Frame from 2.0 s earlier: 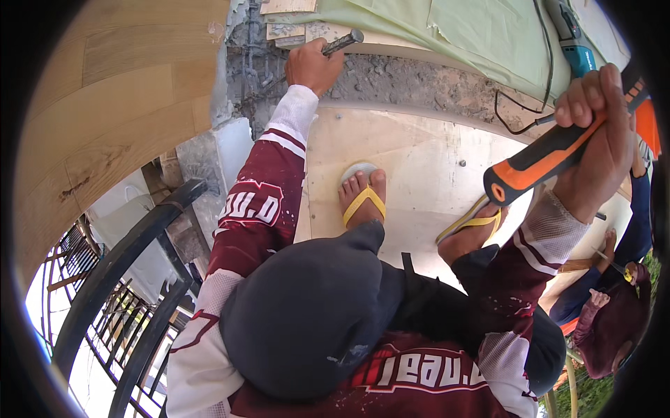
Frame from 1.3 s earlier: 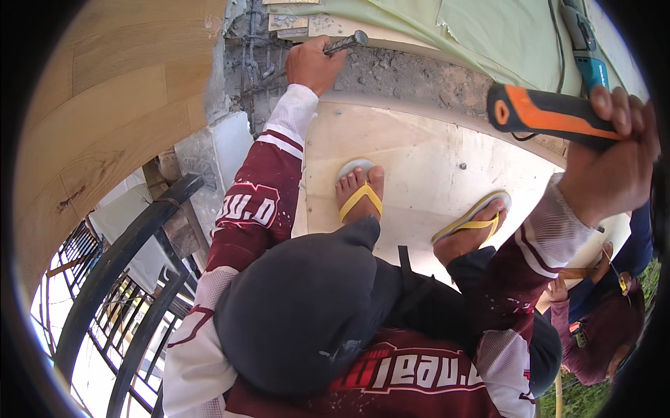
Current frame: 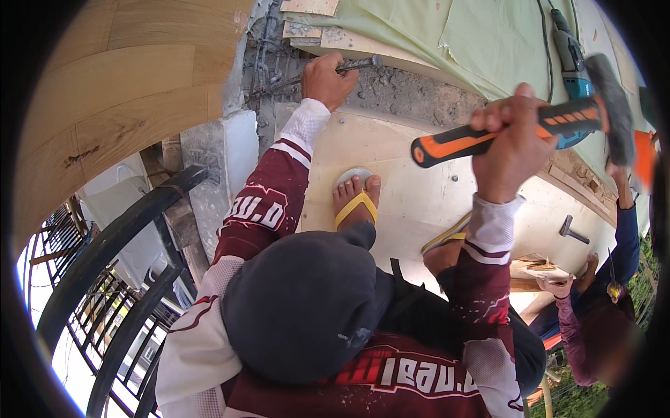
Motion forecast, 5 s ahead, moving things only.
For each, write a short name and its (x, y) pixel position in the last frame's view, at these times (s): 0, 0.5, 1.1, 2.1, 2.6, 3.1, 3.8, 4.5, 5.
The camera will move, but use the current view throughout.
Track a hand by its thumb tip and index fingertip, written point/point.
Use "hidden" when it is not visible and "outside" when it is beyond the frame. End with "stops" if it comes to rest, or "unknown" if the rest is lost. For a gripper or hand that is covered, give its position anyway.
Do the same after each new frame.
sledgehammer with orange and black handle: (544, 121) (634, 186) (645, 212) (457, 146) (406, 132) (622, 166) (398, 137) (418, 154) (415, 131)
ribbed steel rebar chisel: (319, 73) (318, 77) (321, 74) (313, 80) (316, 81) (317, 79) (314, 82) (310, 86) (312, 89)
left hand: (352, 71)/(339, 71) (352, 72)/(338, 69) (352, 73)/(338, 70) (357, 78)/(339, 68) (355, 78)/(338, 71) (352, 78)/(337, 70) (349, 83)/(337, 79) (344, 81)/(332, 80) (346, 86)/(332, 86)

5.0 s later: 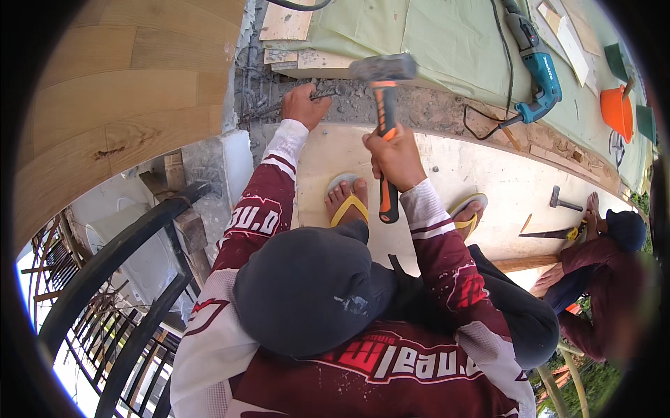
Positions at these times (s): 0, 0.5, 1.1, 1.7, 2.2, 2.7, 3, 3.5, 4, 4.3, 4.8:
sledgehammer with orange and black handle: (386, 125) (376, 118) (344, 132) (383, 123) (363, 139) (364, 138) (347, 153) (351, 151) (334, 163) (354, 126) (386, 107)
ribbed steel rebar chisel: (295, 103) (309, 95) (312, 96) stops
left hand: (325, 102)/(312, 103) (319, 104)/(307, 100) (316, 104)/(304, 91) (324, 115)/(311, 91) (331, 120)/(314, 91) (333, 128)/(311, 93) (331, 128)/(314, 92) (297, 123)/(294, 98) (289, 137)/(289, 114) (282, 145)/(280, 123) (287, 150)/(286, 129)
right hand: (413, 118)/(418, 130) (373, 135)/(386, 132) (359, 143)/(363, 132) (380, 142)/(388, 138) (365, 154)/(373, 147) (367, 150)/(373, 139) (358, 163)/(363, 154) (365, 160)/(369, 151) (354, 162)/(356, 154) (364, 149)/(369, 140) (386, 128)/(391, 123)

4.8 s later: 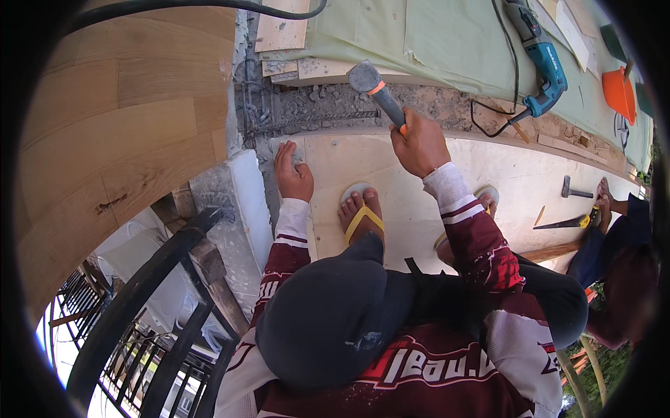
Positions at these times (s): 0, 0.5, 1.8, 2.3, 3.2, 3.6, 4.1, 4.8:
sledgehammer with orange and black handle: (395, 113) (420, 115) (412, 137) (397, 141) (401, 142) (423, 145) (419, 135) (381, 119)
ribbed steel rebar chisel: (322, 118) (322, 118) (322, 118) (322, 118) (322, 118) (318, 114) (306, 118) (308, 123)
left hand: (296, 163)/(293, 142) (296, 161)/(293, 139) (300, 178)/(296, 158) (293, 177)/(288, 156) (294, 162)/(284, 140) (331, 120)/(323, 114) (335, 114)/(329, 114) (302, 174)/(291, 158)
right hand: (396, 134)/(401, 129) (418, 140)/(424, 140) (405, 155)/(407, 149) (389, 158)/(389, 154) (391, 158)/(390, 151) (412, 153)/(413, 148) (410, 151)/(411, 140) (394, 139)/(394, 129)

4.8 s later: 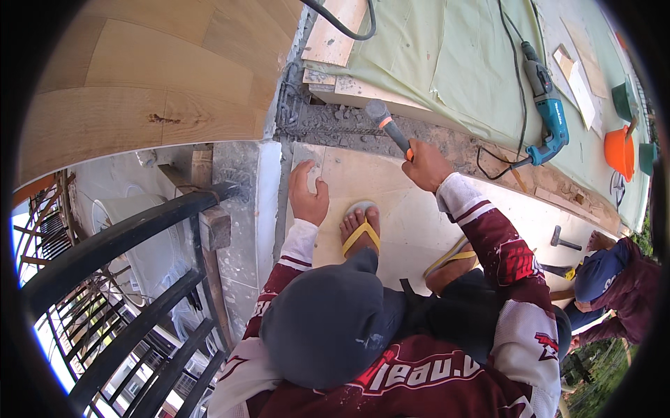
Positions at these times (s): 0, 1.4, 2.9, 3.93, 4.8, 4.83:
sledgehammer with orange and black handle: (401, 143) (414, 150) (435, 158) (410, 175) (394, 166) (402, 162)
left hand: (316, 180)/(310, 162) (299, 196)/(297, 186) (323, 189)/(324, 179) (314, 204)/(315, 193) (317, 211)/(316, 201) (319, 211)/(318, 202)
right hand: (408, 163)/(410, 154) (417, 162)/(421, 158) (429, 171)/(435, 175) (409, 196)/(404, 190) (403, 189)/(398, 182) (403, 189)/(397, 179)

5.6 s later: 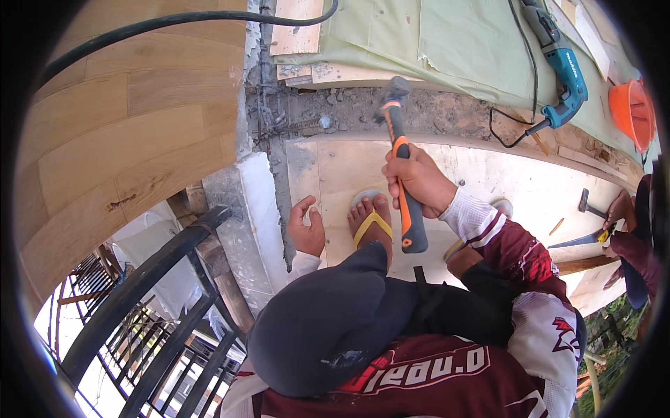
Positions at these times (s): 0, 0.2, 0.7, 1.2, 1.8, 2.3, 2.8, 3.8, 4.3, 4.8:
sledgehammer with orange and black handle: (401, 149) (415, 121) (390, 125) (396, 141) (411, 107) (386, 220) (532, 100) (559, 190) (556, 192) (548, 196)
ribbed steel rebar chisel: (293, 126) (293, 126) (293, 126) (293, 126) (293, 126) (293, 126) (293, 126) (326, 114) (323, 120) (323, 124)
left hand: (313, 209)/(312, 198) (318, 211)/(316, 201) (323, 211)/(321, 201) (319, 218)/(317, 208) (323, 228)/(321, 219) (315, 225)/(312, 215) (354, 133)/(343, 117) (350, 112)/(341, 126) (349, 125)/(337, 143) (349, 134)/(334, 150)
right hand: (391, 163)/(393, 160) (412, 150)/(412, 141) (408, 153)/(409, 140) (411, 168)/(412, 150) (426, 137)/(432, 122) (417, 227)/(410, 214) (538, 143)/(547, 136) (559, 221)/(559, 210) (556, 218)/(556, 208) (549, 217)/(549, 208)

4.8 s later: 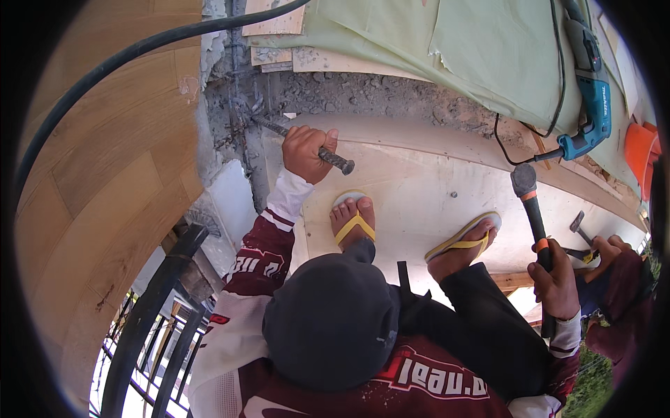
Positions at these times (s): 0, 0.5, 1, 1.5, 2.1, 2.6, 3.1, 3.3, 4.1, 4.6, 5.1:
sledgehammer with orange and black handle: (540, 240) (542, 233) (538, 236) (454, 216) (413, 151) (463, 196) (486, 238) (478, 247) (502, 237) (480, 196) (601, 106)
ribbed steel rebar chisel: (301, 142) (299, 127) (304, 129) (300, 130) (288, 147) (288, 147) (308, 118) (303, 129) stops
left hand: (335, 133)/(317, 151) (333, 111)/(319, 131) (324, 110)/(311, 132) (340, 121)/(322, 128) (277, 216)/(267, 192) (339, 136)/(327, 114) (325, 103)/(314, 110) (323, 109)/(309, 121) (319, 123)/(306, 137) (330, 131)/(319, 128) (321, 143)/(311, 117)
right hand: (534, 264)/(538, 251) (535, 259)/(537, 243) (531, 261)/(534, 249) (467, 235)/(470, 218) (414, 181)/(433, 161) (474, 217)/(482, 201) (488, 263)/(496, 253) (487, 268)/(499, 250) (494, 255)/(506, 253) (467, 213)/(475, 208) (581, 113)/(579, 87)

